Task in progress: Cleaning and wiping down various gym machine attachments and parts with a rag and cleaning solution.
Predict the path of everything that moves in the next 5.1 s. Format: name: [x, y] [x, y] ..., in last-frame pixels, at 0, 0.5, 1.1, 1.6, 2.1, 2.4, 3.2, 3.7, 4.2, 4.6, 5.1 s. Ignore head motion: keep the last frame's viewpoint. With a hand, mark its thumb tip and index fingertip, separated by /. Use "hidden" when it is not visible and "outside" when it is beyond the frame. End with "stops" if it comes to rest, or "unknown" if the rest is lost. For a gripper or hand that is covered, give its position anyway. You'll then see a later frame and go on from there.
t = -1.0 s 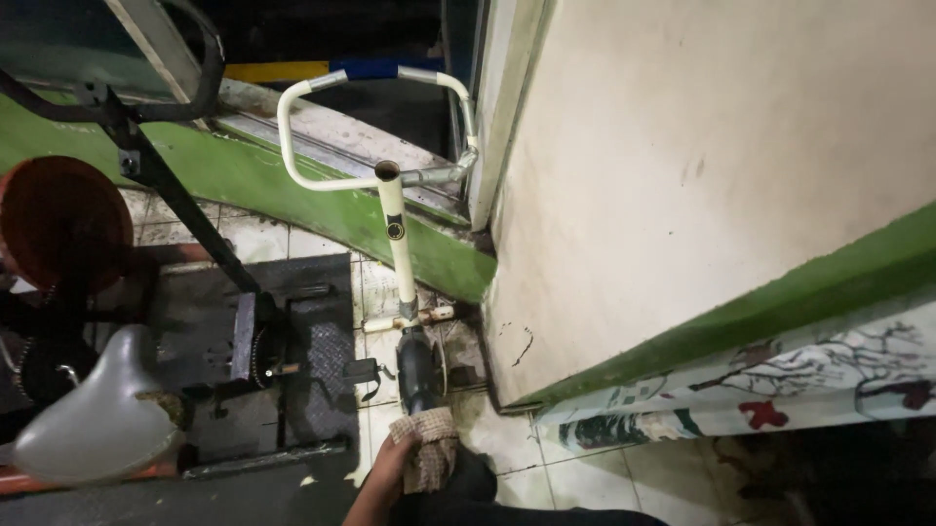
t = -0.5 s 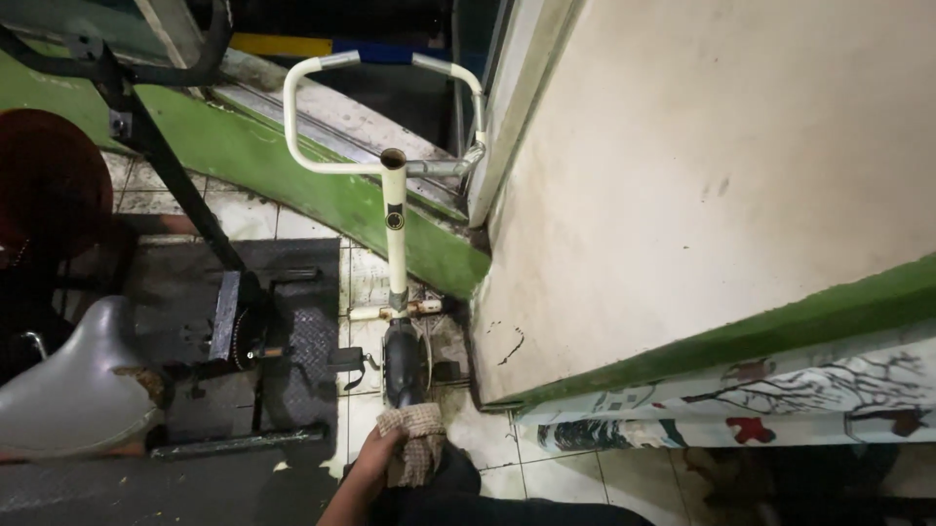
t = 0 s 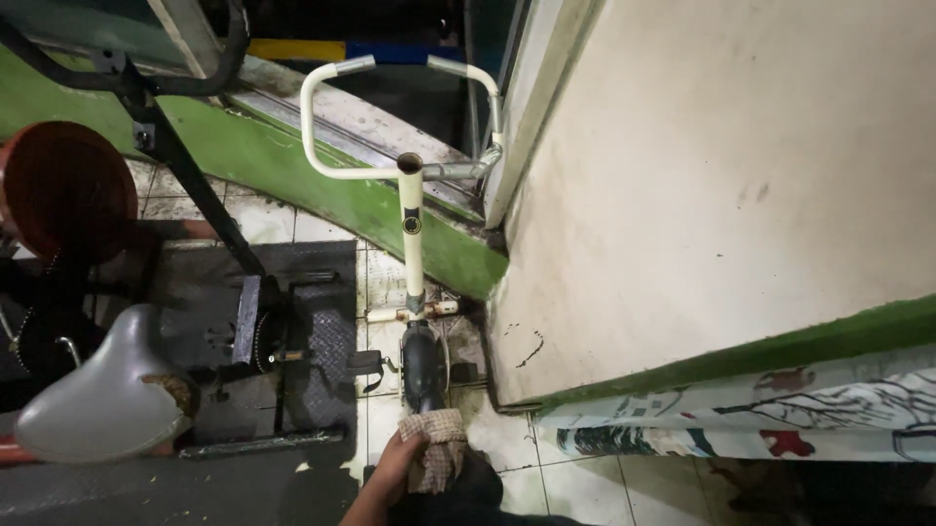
beige waffle-weave rag: [436, 446] [449, 426] [398, 485] [284, 483] [267, 469] [251, 441] [251, 425] [334, 387] [385, 347] [371, 348] [382, 326]
left hand: [423, 438]/[430, 427] [431, 411]/[438, 402] [386, 503]/[381, 461] [234, 494]/[236, 487] [246, 494]/[249, 466] [220, 451]/[220, 431] [208, 432]/[207, 403] [288, 359]/[299, 335] [348, 387]/[374, 345] [330, 395]/[359, 347] [368, 359]/[377, 322]
right hand: [682, 509]/[683, 494] [649, 471]/[650, 461] [403, 490]/[402, 432] [330, 458]/[331, 450] [283, 459]/[299, 448] [268, 460]/[279, 445] [293, 435]/[307, 415] [372, 421]/[388, 415] [369, 375]/[388, 349] [353, 379]/[365, 352] [368, 352]/[381, 324]

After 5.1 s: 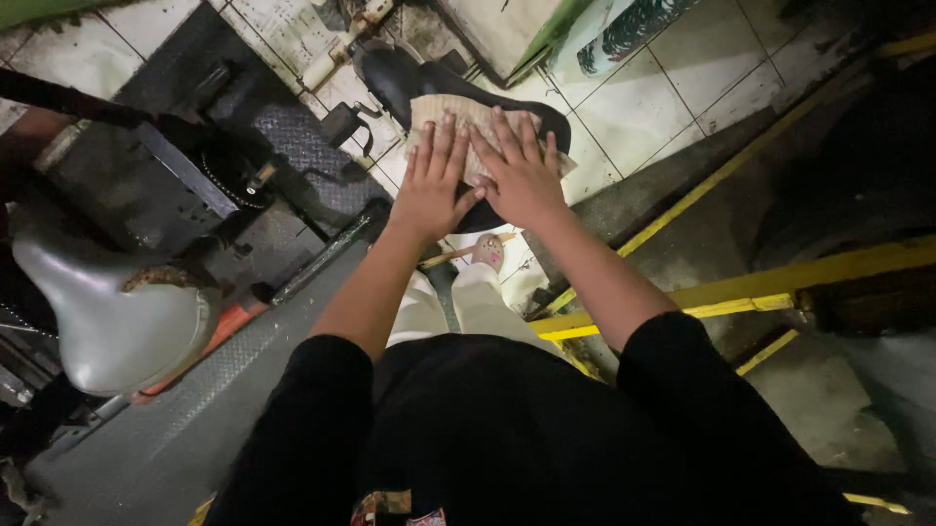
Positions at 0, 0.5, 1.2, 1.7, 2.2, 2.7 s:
beige waffle-weave rag: [475, 134] [494, 145] [461, 137] [462, 160] [513, 181] [424, 246]
left hand: [487, 195]/[464, 132] [489, 184]/[472, 129] [459, 168]/[449, 122] [471, 221]/[447, 168] [492, 217]/[489, 181] [406, 238]/[396, 210]
right hand: [480, 184]/[473, 132] [482, 176]/[481, 124] [477, 178]/[456, 130] [483, 207]/[455, 174] [520, 220]/[494, 192] [422, 227]/[422, 202]

